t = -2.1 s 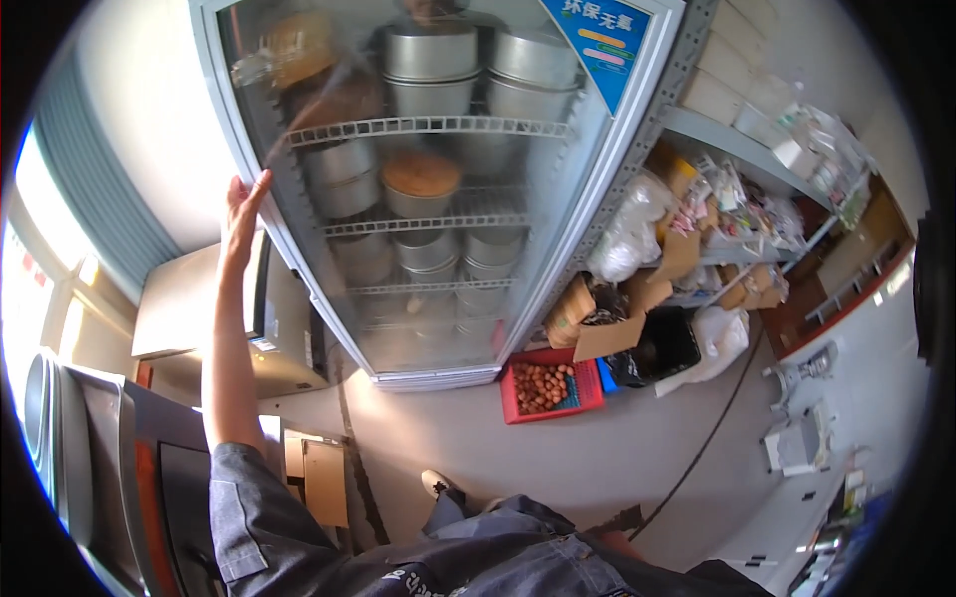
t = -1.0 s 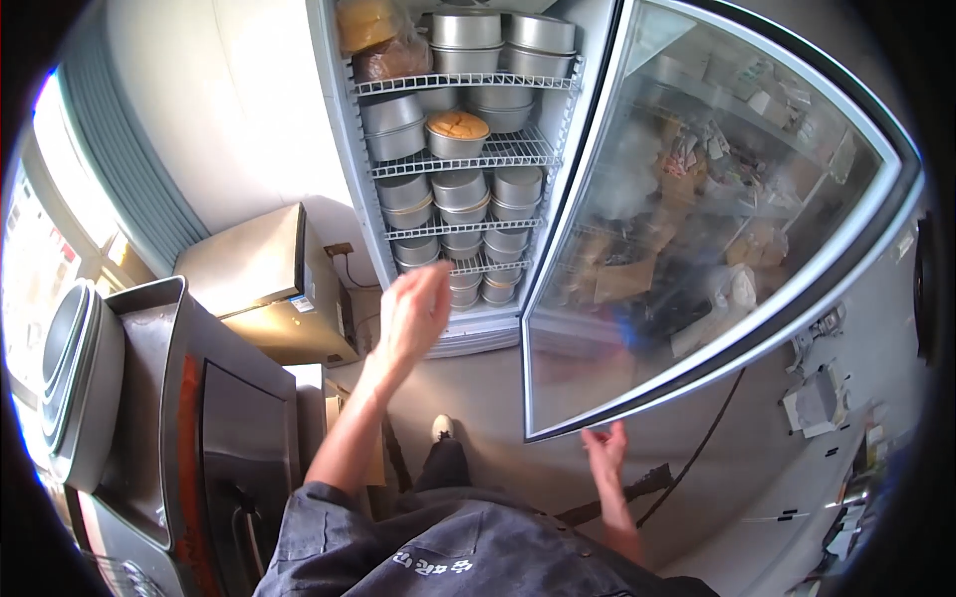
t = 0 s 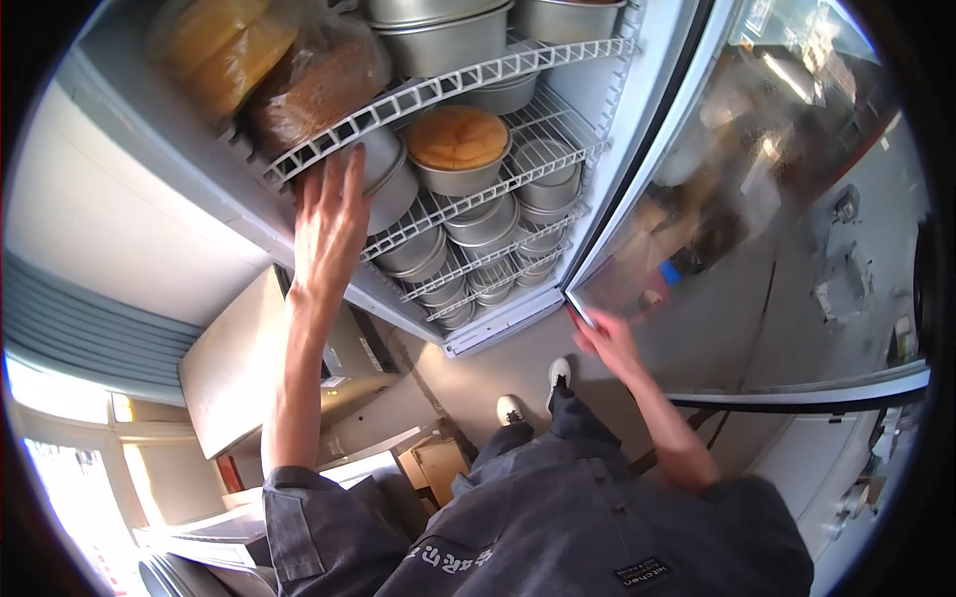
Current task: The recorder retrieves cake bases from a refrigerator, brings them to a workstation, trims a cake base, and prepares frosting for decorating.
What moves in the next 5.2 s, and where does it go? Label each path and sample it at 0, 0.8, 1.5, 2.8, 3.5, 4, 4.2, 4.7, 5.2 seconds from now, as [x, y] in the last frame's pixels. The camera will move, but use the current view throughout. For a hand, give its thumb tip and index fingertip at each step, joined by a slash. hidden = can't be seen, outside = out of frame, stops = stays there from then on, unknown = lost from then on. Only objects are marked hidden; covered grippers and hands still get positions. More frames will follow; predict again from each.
uncovered sponge cake in pan: [457, 146] [534, 124] stops
large metal cake pan: [376, 161] [372, 163] [397, 171] [482, 306] [454, 345] [412, 384] [407, 394] [435, 378] [587, 376]
large metal cake pan: [391, 201] [399, 197] [429, 214] [540, 334] hidden hidden hidden hidden hidden
yellow cake in plastic bag: [224, 48] [224, 48] [224, 48] [224, 48] [224, 48] [214, 61] [218, 61] [669, 165] [673, 431]
left hand: [359, 200]/[357, 146] [364, 198]/[346, 140] [400, 208]/[382, 156] [431, 354]/[404, 334] [419, 397]/[430, 357] [388, 438]/[391, 399] [385, 444]/[391, 412] [400, 424]/[409, 387] [524, 397]/[539, 353]
right hand: [582, 326]/[578, 307] [581, 103]/[582, 95] [437, 178]/[442, 171] [546, 315]/[532, 285] [521, 328]/[500, 294] [193, 35]/[189, 9] [183, 31]/[204, 15] [783, 0]/outside [712, 384]/[704, 366]

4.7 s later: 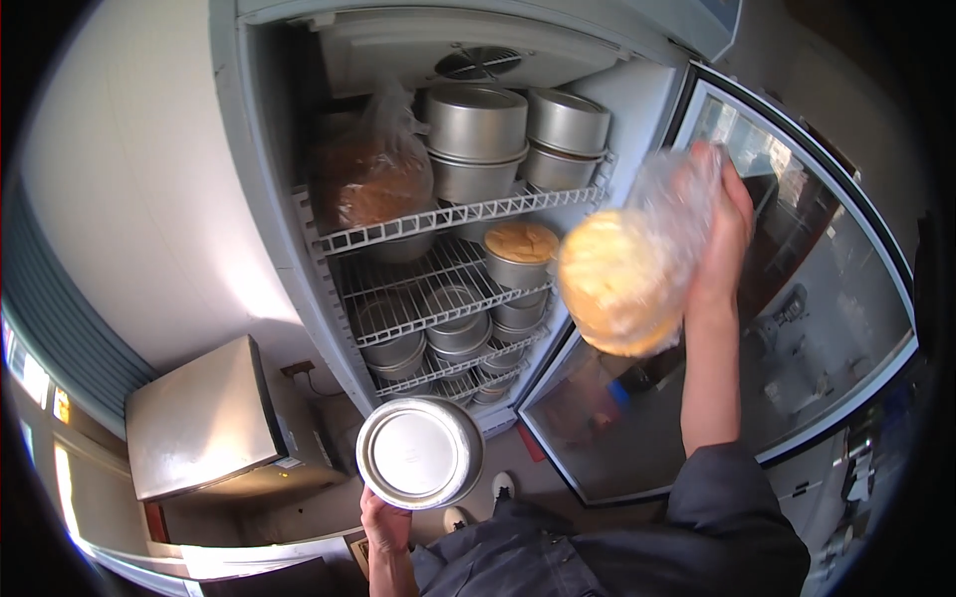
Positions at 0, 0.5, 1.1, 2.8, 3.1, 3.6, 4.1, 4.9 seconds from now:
glass refrigerator door: [762, 313] [762, 313] [762, 313] [762, 313] [762, 313] [762, 313] [762, 313] [796, 380]
large metal cake pan: [415, 452] [553, 456] [674, 514] [709, 529] [715, 528] [723, 523] [710, 554] outside
large metal cake pan: hidden hidden [621, 518] [648, 528] [652, 529] [659, 526] [653, 533] [713, 587]
small stacked metal cake pans: [457, 322] [457, 322] [457, 322] [457, 322] [456, 319] [474, 333] [466, 343] [738, 506]
yellow cake in plastic bag: [627, 273] [634, 502] hidden [646, 581] [640, 583] [644, 576] outside outside
left hand: [378, 491]/[386, 461] [499, 471]/[509, 439] [625, 525]/[624, 490] [452, 344]/[449, 347] [448, 341]/[443, 341] [459, 362]/[451, 366] [435, 379]/[443, 374] [694, 506]/[697, 508]
right hand: [710, 155]/[689, 150] [666, 454]/[657, 442] [706, 515]/[685, 512] [722, 545]/[706, 532] [718, 555]/[701, 543] [726, 552]/[702, 541] [707, 581]/[696, 571] outside

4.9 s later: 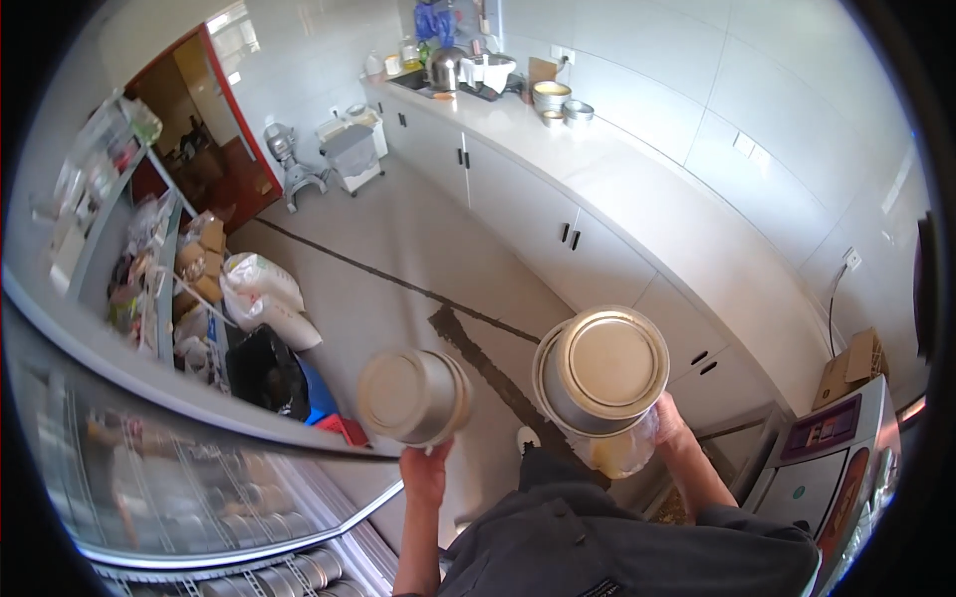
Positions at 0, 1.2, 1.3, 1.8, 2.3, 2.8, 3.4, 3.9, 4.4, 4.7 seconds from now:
glass refrigerator door: [179, 470] outside outside outside outside hidden hidden hidden hidden hidden
large metal cake pan: [609, 367] [492, 222] [481, 227] [452, 200] [443, 147] [377, 129] [292, 121] [253, 126] [218, 134] [214, 128]
large metal cake pan: [544, 385] [463, 282] [455, 290] [433, 254] [415, 184] [352, 152] [274, 139] [238, 141] [215, 140] [204, 140]
small stacked metal cake pans: [414, 397] [362, 582] outside [328, 521] [283, 241] [288, 198] [254, 182] [224, 167] [204, 172] [197, 165]
yellow cake in plastic bag: [621, 448] [539, 298] [529, 302] [491, 269] [447, 203] [380, 155] [300, 133] [262, 130] [228, 131] [218, 135]
left hand: [411, 440]/[418, 421] [410, 588]/[398, 577] outside [370, 530]/[362, 523] [288, 258]/[293, 254] [286, 205]/[291, 205] [256, 182]/[258, 188] [227, 167]/[229, 169] [205, 168]/[206, 173] [196, 164]/[198, 168]
right hand: [641, 384]/[621, 377] [534, 228]/[512, 241] [521, 231]/[499, 245] [488, 207]/[468, 221] [463, 152]/[448, 163] [389, 125]/[383, 135] [303, 115]/[298, 125] [261, 120]/[259, 126] [225, 128]/[224, 133] [219, 125]/[217, 132]

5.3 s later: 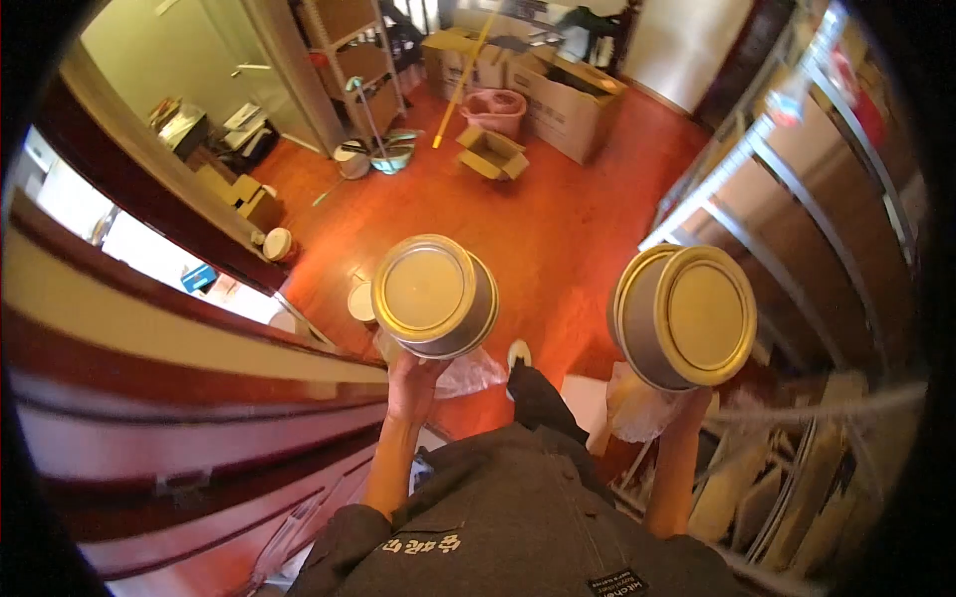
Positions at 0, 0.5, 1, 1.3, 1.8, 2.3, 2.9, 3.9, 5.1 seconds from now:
large metal cake pan: [698, 315] [520, 120] [315, 93] [236, 138] [173, 202] [161, 249] [149, 266] [107, 299] [76, 351]
large metal cake pan: [618, 316] [467, 159] [287, 134] [218, 177] hidden hidden hidden hidden [82, 369]
small stacked metal cake pans: [435, 296] [362, 220] [251, 203] [206, 251] [117, 267] [93, 254] [89, 277] [93, 386] [78, 420]
yellow cake in plastic bag: [642, 406] [532, 194] [349, 109] [271, 137] [200, 166] hidden hidden [119, 290] [87, 354]
left hand: [413, 347]/[425, 324] [360, 253]/[366, 248] [262, 219]/[265, 215] [223, 258]/[221, 258] [123, 262]/[127, 264] [94, 264]/[99, 261] [93, 288]/[96, 282] [94, 381]/[101, 389] [78, 420]/[83, 420]
right hand: [705, 366]/[691, 351] [553, 129]/[536, 137] [335, 75]/[330, 90] [251, 119]/[251, 134] [178, 176]/[185, 187] [163, 227]/[169, 234] [152, 248]/[158, 256] [110, 283]/[114, 288] [76, 342]/[81, 349]

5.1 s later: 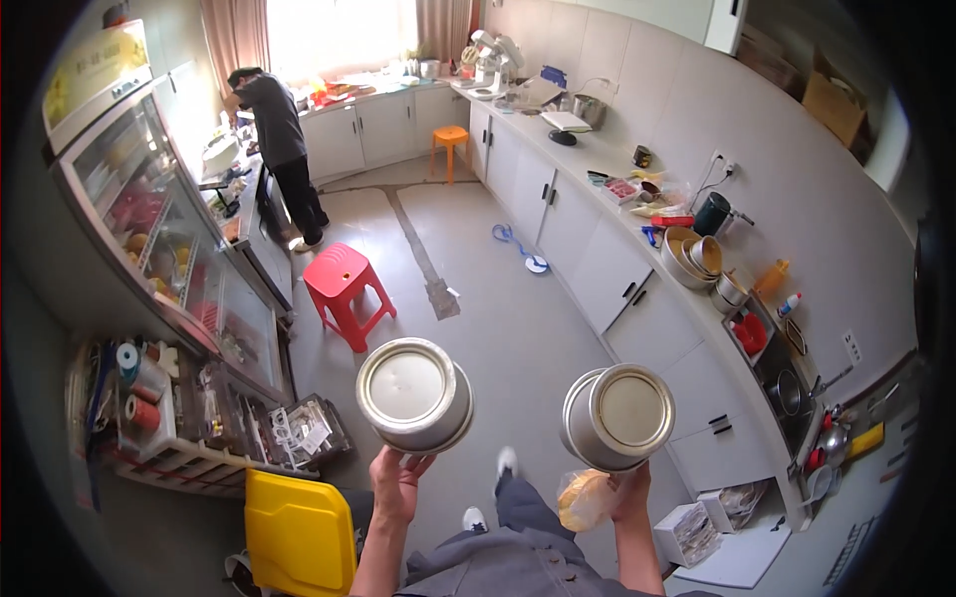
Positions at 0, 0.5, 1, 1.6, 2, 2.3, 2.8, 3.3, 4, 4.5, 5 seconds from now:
large metal cake pan: [627, 412] [561, 250] [500, 172] [469, 126] [437, 90] [430, 88] [435, 82] [422, 75] [405, 74] [411, 79] [424, 82]
large metal cake pan: [572, 422] [515, 254] [467, 178] [442, 131] [415, 93] [411, 90] [416, 86] [407, 77] [419, 73] [424, 78] [435, 84]
small stacked metal cake pans: [414, 396] [388, 252] [377, 181] [386, 120] [374, 103] [376, 99] [388, 89] [394, 90] [392, 79] stops
yellow cake in plastic bag: [586, 500] [551, 337] [501, 235] [467, 168] [443, 120] [435, 114] [431, 103] [425, 90] [411, 94] [410, 104] [412, 111]
left hand: [392, 447]/[408, 430] [377, 287]/[385, 291] [370, 205]/[377, 211] [379, 131]/[382, 136] [371, 114]/[373, 119] [370, 106]/[373, 111] [380, 93]/[383, 97] [387, 94]/[389, 98] [391, 64]/[398, 72] [406, 72]/[410, 78] [421, 73]/[427, 82]
right hand: [643, 450]/[621, 440] [575, 268]/[554, 270] [514, 176]/[501, 182] [476, 124]/[467, 130] [445, 87]/[440, 93] [434, 84]/[432, 89] [435, 77]/[434, 82] [425, 68]/[425, 73] [415, 73]/[418, 76] [417, 80]/[425, 85] [424, 86]/[433, 90]

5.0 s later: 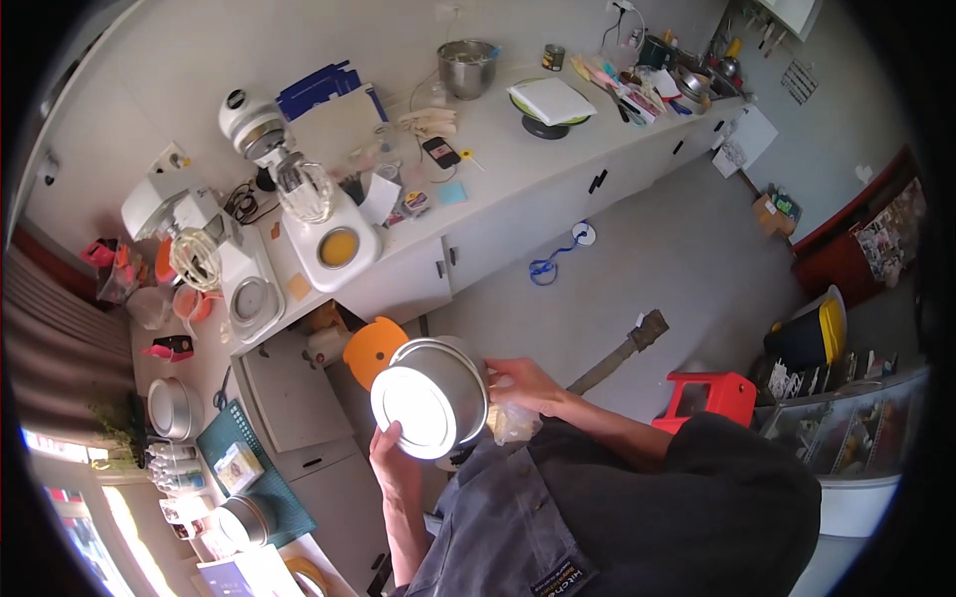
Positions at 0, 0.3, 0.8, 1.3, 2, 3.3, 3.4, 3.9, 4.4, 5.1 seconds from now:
large metal cake pan: [421, 406] [523, 328] [550, 234] [526, 163] [510, 133] [510, 133] [514, 140] [512, 139] [520, 128] [526, 127]
large metal cake pan: [462, 358] [553, 298] [586, 250] [549, 191] hidden hidden hidden hidden [502, 152] [502, 152]
yellow cake in plastic bag: [514, 421] [597, 364] [598, 298] [574, 224] [553, 133] [405, 92] stops
left hand: [394, 426]/[398, 399] [498, 338]/[498, 326] [529, 226]/[523, 231] [509, 151]/[502, 161] [494, 178]/[486, 194] [484, 175]/[474, 183] [509, 159]/[491, 177] [509, 154]/[492, 161] [499, 148]/[490, 160] [511, 148]/[494, 147]
right hand: [487, 394]/[472, 364] [578, 324]/[564, 304] [590, 239]/[580, 238] [560, 166]/[553, 173] [540, 76]/[537, 82] [510, 115]/[505, 112] [535, 141]/[532, 137] [530, 149]/[526, 154] [536, 143]/[528, 135] [554, 134]/[540, 141]

